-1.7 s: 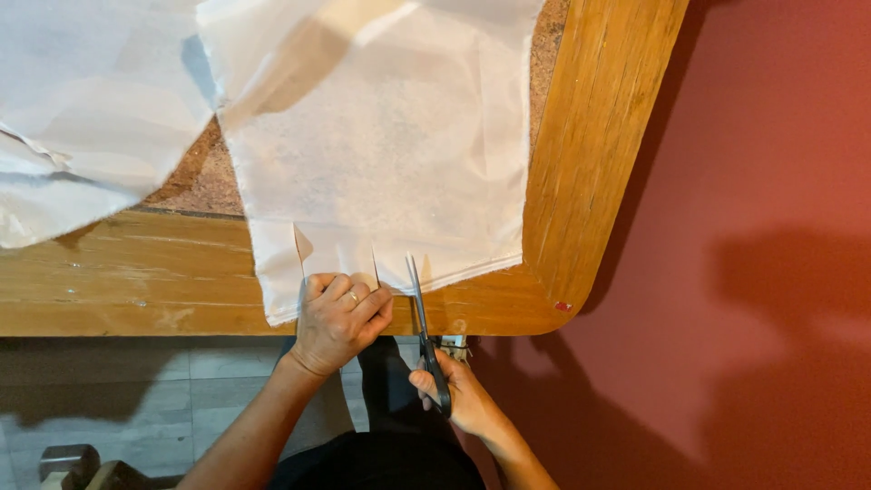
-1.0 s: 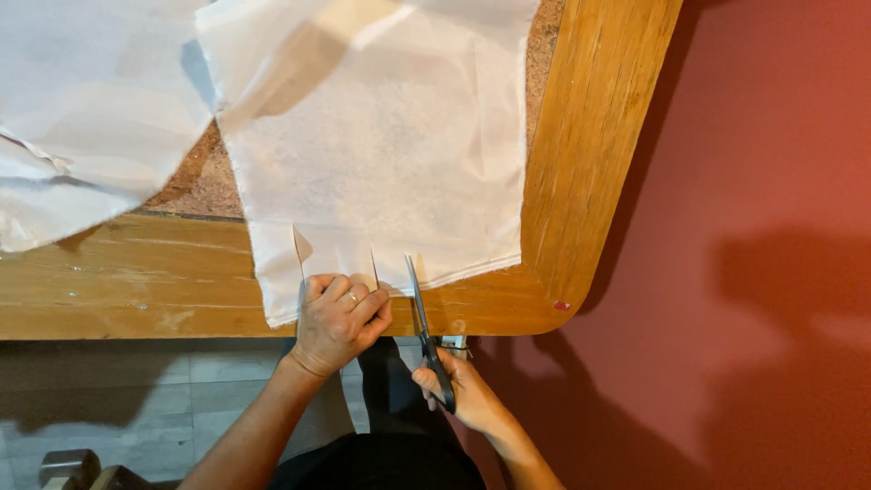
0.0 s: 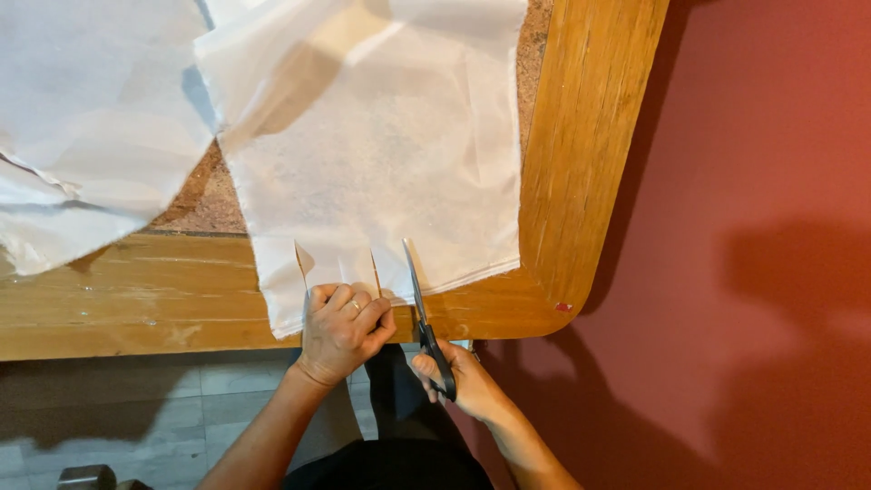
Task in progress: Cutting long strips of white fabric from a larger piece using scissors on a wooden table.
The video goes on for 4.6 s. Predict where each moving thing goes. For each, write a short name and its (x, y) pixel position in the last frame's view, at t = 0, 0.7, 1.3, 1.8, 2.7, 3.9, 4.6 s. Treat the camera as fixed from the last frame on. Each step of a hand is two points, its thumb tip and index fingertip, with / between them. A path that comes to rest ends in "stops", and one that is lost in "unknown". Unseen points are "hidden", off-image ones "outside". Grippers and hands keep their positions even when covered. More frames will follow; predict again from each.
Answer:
black-handled scissors: (426, 331) (423, 320) (422, 310) (445, 362) (465, 352) (459, 346) (458, 339)
left hand: (386, 300)/(384, 307) (388, 301)/(385, 305) (386, 303)/(385, 305) (386, 303)/(384, 308) (424, 298)/(425, 292) (421, 295)/(417, 302) (417, 295)/(415, 304)
right hand: (412, 357)/(426, 373) (411, 347)/(425, 362) (411, 339)/(422, 354) (439, 394)/(445, 399) (457, 382)/(462, 390) (448, 373)/(457, 385) (447, 365)/(456, 375)

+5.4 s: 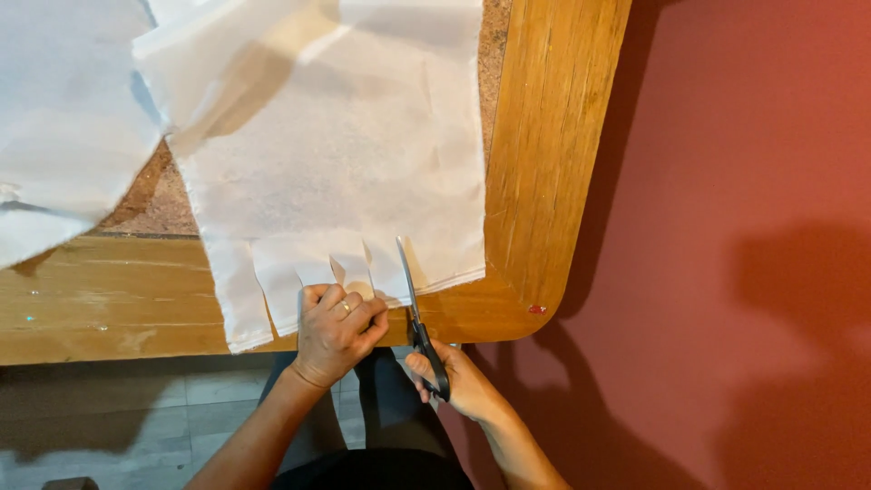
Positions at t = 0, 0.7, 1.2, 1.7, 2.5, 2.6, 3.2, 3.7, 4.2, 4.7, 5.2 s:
black-handled scissors: (419, 329) (417, 316) (416, 303) (422, 319) (477, 380) (472, 373) (454, 347) (454, 344) (453, 345) (451, 333) (450, 323)
left hand: (382, 297)/(379, 308) (381, 300)/(380, 308) (383, 303)/(379, 312) (378, 303)/(380, 310) (436, 342)/(410, 348) (423, 324)/(418, 327) (420, 297)/(419, 299) stops
right hand: (407, 355)/(417, 370) (404, 344)/(420, 360) (402, 326)/(410, 347) (412, 353)/(424, 366) (476, 414)/(479, 418) (470, 407)/(470, 409) (449, 377)/(452, 384) (445, 373)/(457, 385) (442, 373)/(455, 388) (440, 361)/(451, 373) (437, 353)/(452, 364)

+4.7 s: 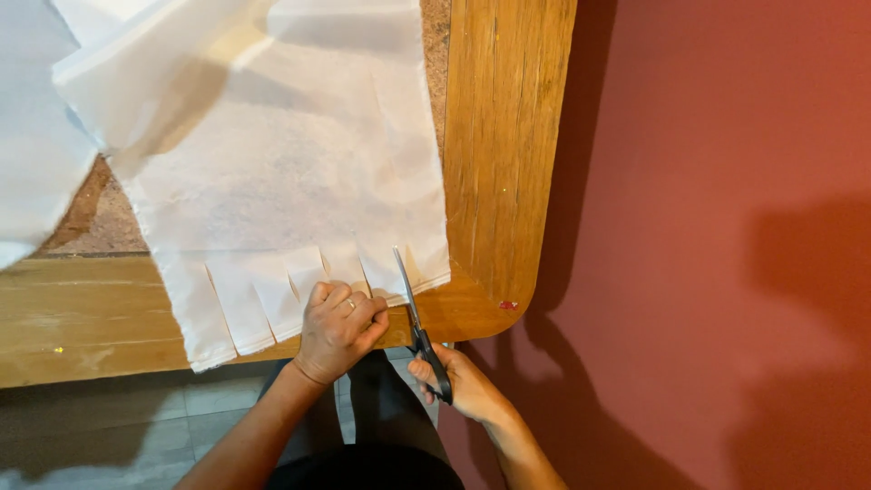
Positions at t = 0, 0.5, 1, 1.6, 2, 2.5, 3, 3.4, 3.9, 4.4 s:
black-handled scissors: (419, 333) (417, 323) (416, 317) (414, 307) (412, 299) (418, 320) (441, 400) (455, 406) (446, 399) (446, 396)
white fabric panel with slits: (279, 167) (280, 166) (280, 161) (282, 159) (283, 158) (283, 158) (279, 172) (270, 186) (274, 189) (275, 193)
left hand: (383, 302)/(381, 307) (382, 303)/(379, 308) (381, 302)/(380, 308) (380, 304)/(379, 310) (380, 305)/(378, 310) (379, 306)/(380, 309) (361, 332)/(360, 337) (388, 349)/(379, 347) (404, 332)/(400, 328) (403, 332)/(399, 328)
right hand: (408, 362)/(421, 374) (404, 355)/(421, 365) (402, 347)/(419, 362) (401, 336)/(414, 351) (398, 327)/(403, 336) (407, 353)/(417, 360) (435, 446)/(449, 442) (449, 448)/(460, 451) (438, 438)/(445, 448) (437, 435)/(444, 443)

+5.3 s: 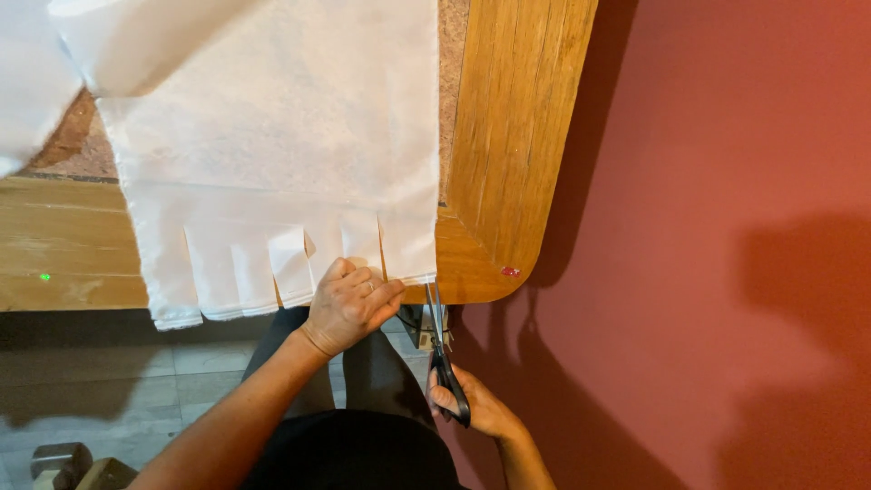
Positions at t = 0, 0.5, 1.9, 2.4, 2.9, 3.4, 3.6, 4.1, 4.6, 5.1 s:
black-handled scissors: (441, 354) (438, 354) (413, 350) (404, 344) (400, 341) (398, 339) (397, 346) (493, 261) (498, 216) (494, 236)
white fabric panel with slits: (278, 133) (278, 134) (278, 135) (279, 134) (282, 133) (283, 133) (283, 132) (297, 122) (301, 102) (283, 86)
left hand: (404, 288)/(400, 283) (411, 310)/(399, 298) (374, 294)/(358, 298) (363, 298)/(351, 298) (339, 291)/(329, 286) (339, 288)/(333, 291) (350, 306)/(338, 295) (246, 331)/(235, 332) (200, 309)/(190, 312) (178, 336)/(163, 306)
right hand: (428, 388)/(435, 399) (428, 388)/(432, 396) (401, 385)/(406, 388) (391, 378)/(397, 381) (389, 377)/(396, 380) (388, 376)/(397, 380) (385, 388)/(398, 386) (478, 296)/(503, 276) (497, 256)/(525, 232) (300, 333)/(315, 280)

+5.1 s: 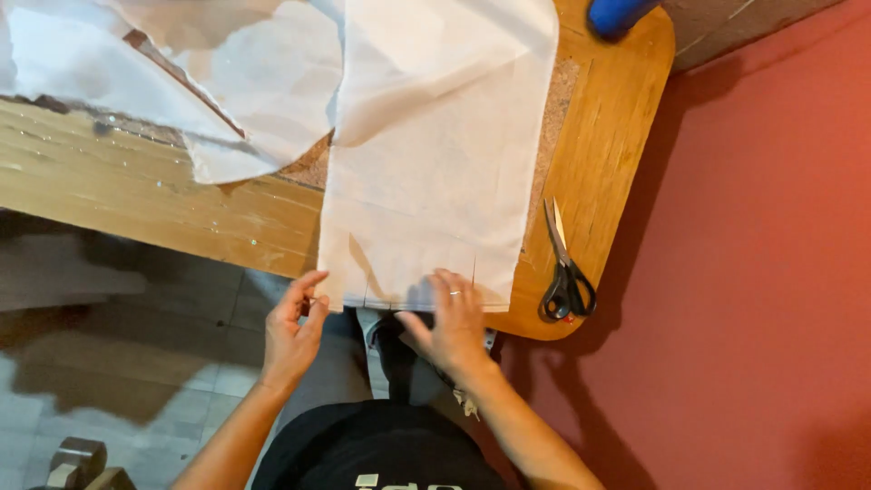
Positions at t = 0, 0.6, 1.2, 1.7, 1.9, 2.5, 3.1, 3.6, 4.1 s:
white fabric panel with slits: (435, 150) (428, 84) (418, 43) (416, 7) (426, 23) (429, 35) (454, 47) (464, 116) (449, 119)
long white fabric strip: hidden hidden hidden hidden hidden hidden outside (126, 69) (240, 24)
left hand: (322, 300)/(322, 274) (309, 173)/(308, 170) outside/(323, 10) outside (504, 0)/(481, 52) (539, 28)/(506, 78) outside outside (323, 150)/(348, 114)
right hand: (402, 319)/(426, 279) (408, 231)/(402, 222) (464, 143)/(437, 170) (369, 148)/(408, 97) (480, 142)/(476, 128) (528, 171)/(521, 176) (643, 161)/(640, 161) (720, 217)/(711, 204) (371, 210)/(393, 160)

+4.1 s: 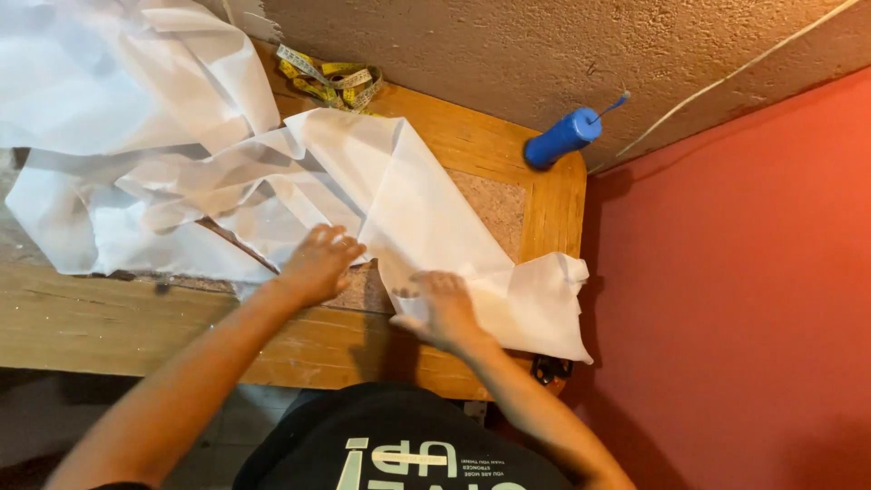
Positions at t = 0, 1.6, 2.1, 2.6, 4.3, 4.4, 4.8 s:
white fabric panel with slits: (435, 238) (401, 243) (389, 243) (376, 243) (427, 240) (389, 206) (369, 57)
long white fabric strip: (279, 197) (56, 166) (38, 298) stops
long white fabric strip: hidden hidden hidden hidden hidden outside (129, 275)
left hand: (346, 279)/(363, 250) outside/(0, 162) (315, 298)/(309, 285) (341, 288)/(333, 292) unknown
right hand: (396, 325)/(408, 284) (561, 273)/(567, 259) (345, 317)/(330, 289) (362, 285)/(368, 286) (531, 168)/(555, 185) (513, 76)/(554, 123) (457, 106)/(453, 84)

